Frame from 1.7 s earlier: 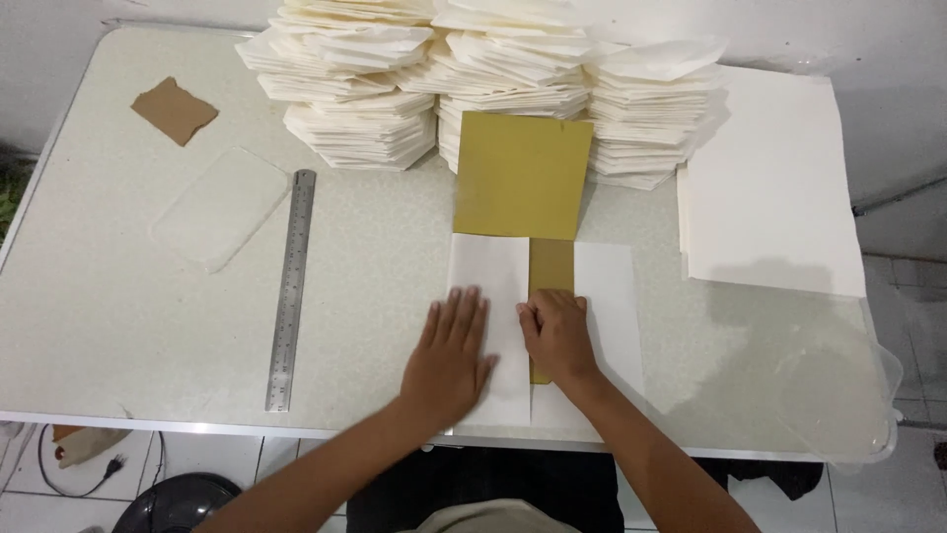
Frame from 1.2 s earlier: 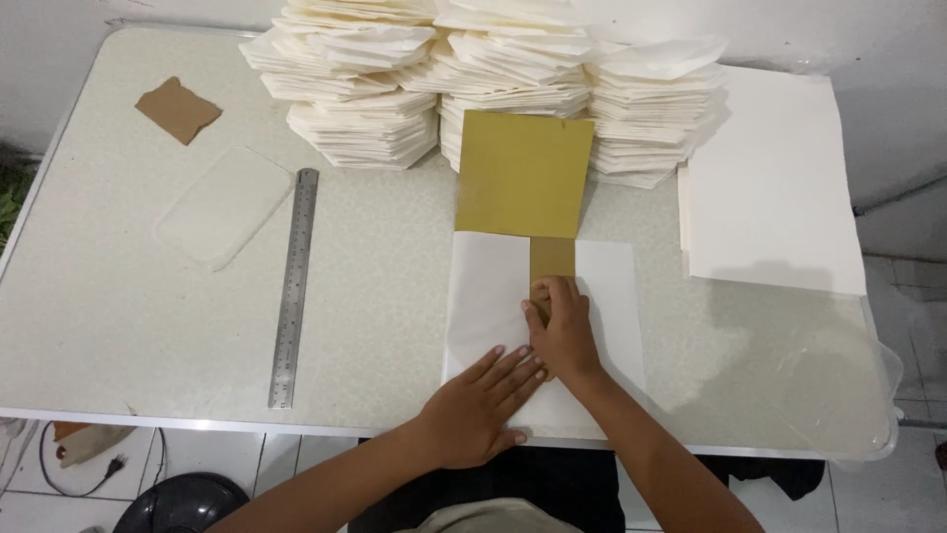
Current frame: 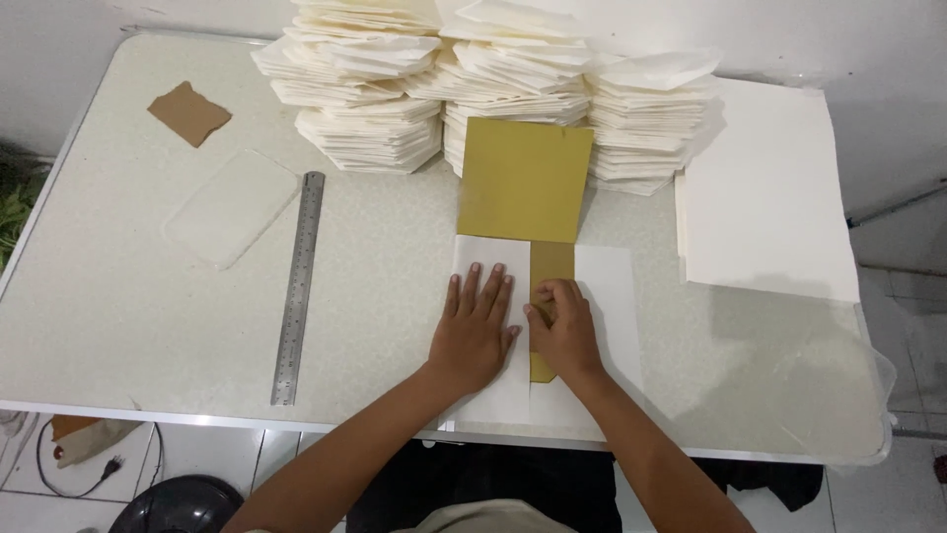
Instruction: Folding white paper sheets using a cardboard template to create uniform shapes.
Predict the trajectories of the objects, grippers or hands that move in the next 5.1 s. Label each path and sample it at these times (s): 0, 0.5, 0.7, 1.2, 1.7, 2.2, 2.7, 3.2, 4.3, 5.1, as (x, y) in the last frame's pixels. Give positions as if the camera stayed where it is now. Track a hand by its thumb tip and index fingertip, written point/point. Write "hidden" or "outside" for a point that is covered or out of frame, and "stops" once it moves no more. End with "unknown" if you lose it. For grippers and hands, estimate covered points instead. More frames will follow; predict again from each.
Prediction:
left hand: (518, 326)/(509, 282) (540, 345)/(510, 280) (541, 345)/(510, 281) (528, 330)/(512, 283) (522, 328)/(511, 282) (517, 328)/(512, 282) (523, 325)/(518, 282) (527, 336)/(527, 290) stops
right hand: (529, 306)/(538, 292) (583, 310)/(639, 268) (607, 295)/(650, 262) (529, 291)/(532, 246) (528, 296)/(525, 258) (526, 298)/(518, 279) (524, 305)/(514, 296) (526, 279)/(535, 243) (562, 410)/(572, 421) (554, 322)/(554, 286)

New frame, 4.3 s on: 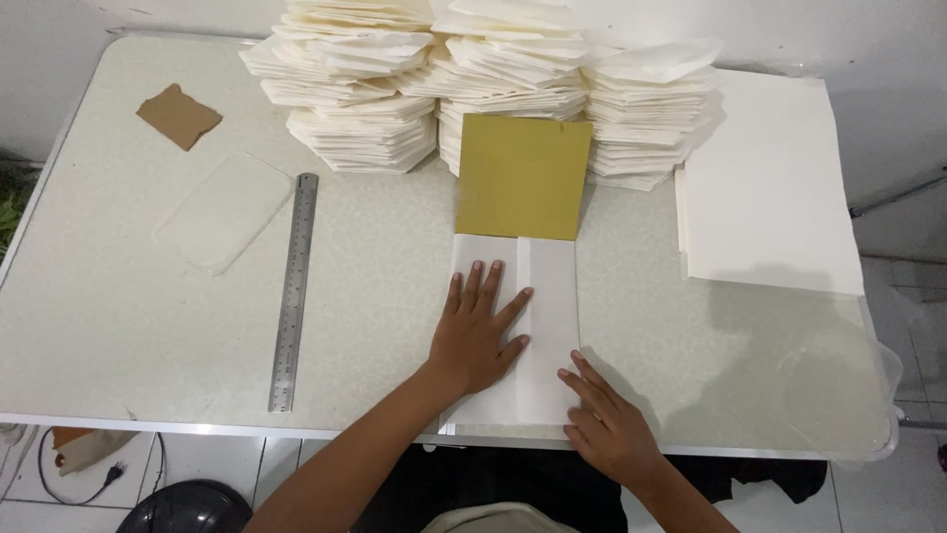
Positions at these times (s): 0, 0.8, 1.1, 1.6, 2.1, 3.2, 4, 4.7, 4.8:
left hand: (527, 337)/(529, 288) (529, 339)/(530, 291) (529, 341)/(522, 288) (530, 341)/(529, 287) (540, 392)/(529, 290) (534, 404)/(530, 291) (532, 404)/(529, 290) unknown
right hand: (564, 412)/(575, 423) (556, 323)/(554, 285) (527, 283)/(528, 245) (541, 335)/(552, 285) (556, 424)/(562, 311) (540, 385)/(548, 294) (562, 349)/(553, 289) (560, 400)/(550, 305) (561, 399)/(550, 306)

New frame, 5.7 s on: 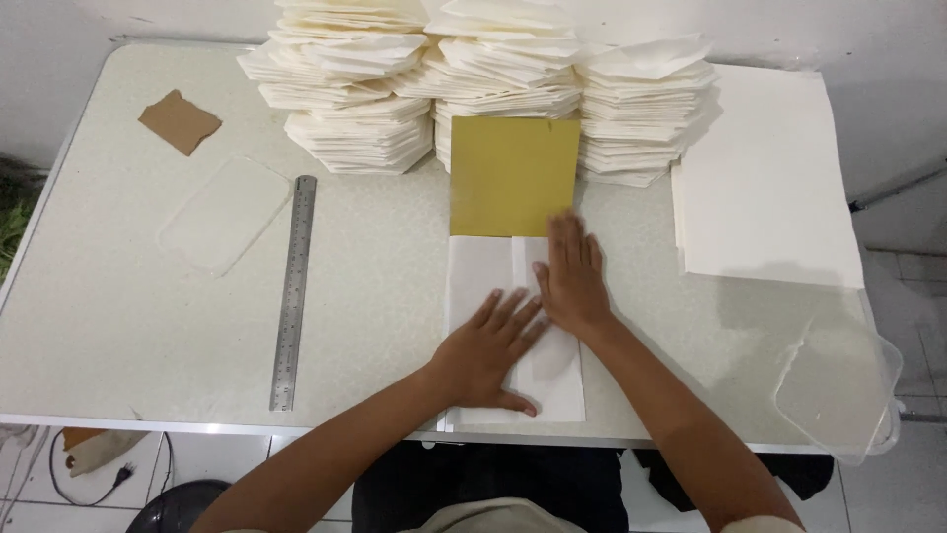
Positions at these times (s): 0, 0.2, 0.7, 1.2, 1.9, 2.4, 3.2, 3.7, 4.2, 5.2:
white paper sheet: (515, 329) (517, 329) (517, 339) (520, 369) (511, 384) (517, 383) (520, 365) (521, 350) (519, 336) (511, 328)
mustard-yellow cardboard template: (512, 204) (507, 208) (506, 259) (504, 275) (507, 274) (510, 274) (510, 258) (509, 256) (507, 253) (504, 241)
left hand: (539, 417)/(547, 323) (543, 430)/(560, 350) (538, 432)/(562, 351) (539, 423)/(562, 384) (484, 378)/(485, 316) (475, 356)/(487, 303) (464, 321)/(486, 285) (461, 318)/(486, 284) (496, 315)/(487, 284) (524, 272)/(522, 275)
right hand: (539, 262)/(549, 221) (541, 238)/(554, 195) (574, 298)/(554, 273) (531, 338)/(514, 313) (536, 408)/(518, 340) (515, 445)/(515, 428) (489, 461)/(514, 423) (478, 450)/(512, 393) (463, 434)/(508, 332) (464, 403)/(504, 312)

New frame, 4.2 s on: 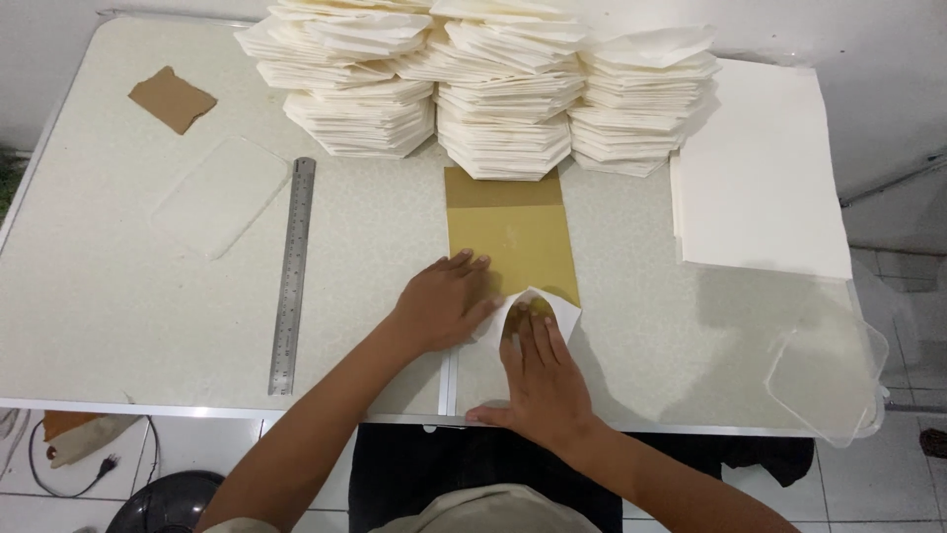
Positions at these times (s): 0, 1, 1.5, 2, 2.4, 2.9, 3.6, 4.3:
left hand: (499, 300)/(489, 271) (526, 258)/(524, 261) (531, 254)/(511, 271) (521, 246)/(505, 264) (519, 233)/(508, 257) (509, 247)/(508, 258) (515, 244)/(502, 251) (504, 233)/(490, 252)
right hand: (464, 418)/(511, 317) (466, 388)/(507, 297) (471, 361)/(510, 305) (487, 358)/(508, 314) (479, 366)/(514, 283) (516, 313)/(530, 250) (505, 325)/(511, 275) (531, 279)/(531, 255)

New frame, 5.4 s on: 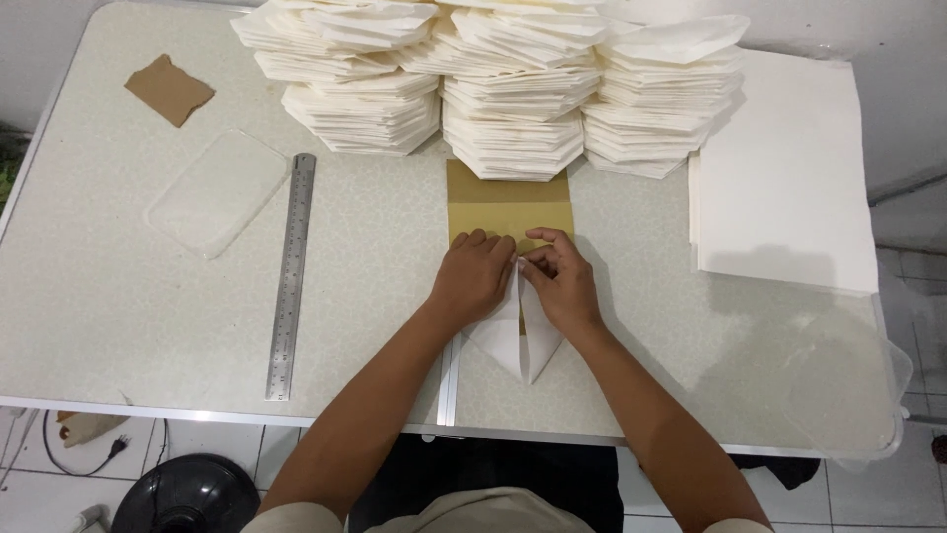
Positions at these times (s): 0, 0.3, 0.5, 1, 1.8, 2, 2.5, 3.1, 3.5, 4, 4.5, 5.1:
left hand: (509, 257)/(506, 263) (514, 258)/(510, 261) (518, 258)/(510, 262) (522, 252)/(514, 253) (517, 240)/(504, 249) (516, 239)/(504, 248) (506, 228)/(493, 230) (501, 225)/(484, 212) (486, 295)/(495, 259) (504, 342)/(507, 271) (521, 334)/(507, 256) (520, 343)/(515, 249)
right hand: (523, 263)/(528, 236) (523, 264)/(523, 237) (521, 263)/(523, 235) (534, 278)/(536, 239) (523, 351)/(534, 372) (520, 354)/(532, 369) (533, 343)/(538, 318) (511, 323)/(511, 267) (506, 326)/(509, 265) (508, 370)/(509, 271) (518, 387)/(520, 285) (522, 381)/(545, 290)

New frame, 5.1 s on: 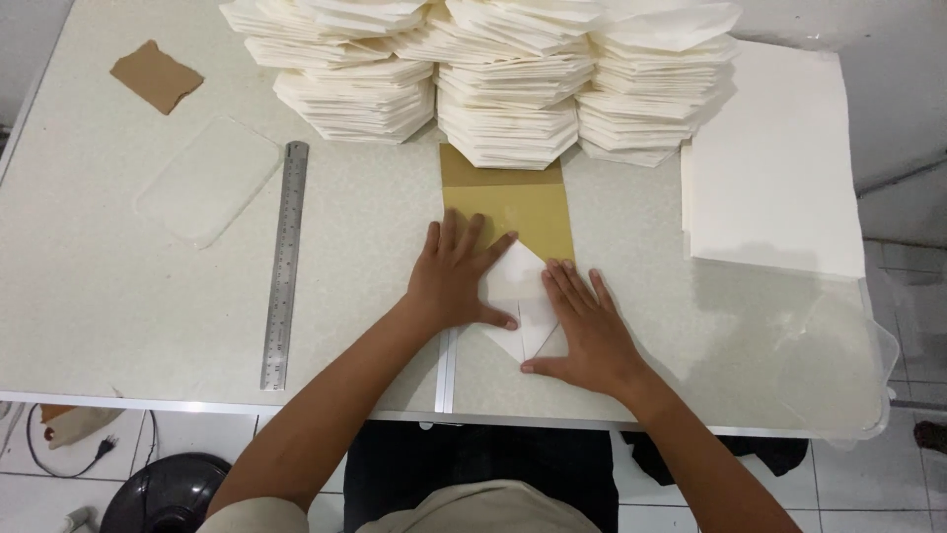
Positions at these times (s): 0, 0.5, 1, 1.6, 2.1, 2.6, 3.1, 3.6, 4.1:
white paper sheet: (515, 301) (512, 303) (513, 305) (512, 322) stops
left hand: (517, 330)/(511, 236) (513, 331)/(504, 233) (496, 287)/(483, 265) (488, 291)/(488, 288) (487, 303)/(488, 299) (500, 305)/(493, 293) (504, 313)/(495, 282) (504, 312)/(492, 287) (506, 310)/(498, 292)
right hand: (519, 368)/(541, 278) (550, 297)/(550, 264) (530, 276)/(526, 260) (535, 287)/(530, 286) (524, 310)/(522, 309) (515, 330)/(506, 322) (522, 311)/(524, 278) (522, 311)/(527, 290) (532, 313)/(536, 279)

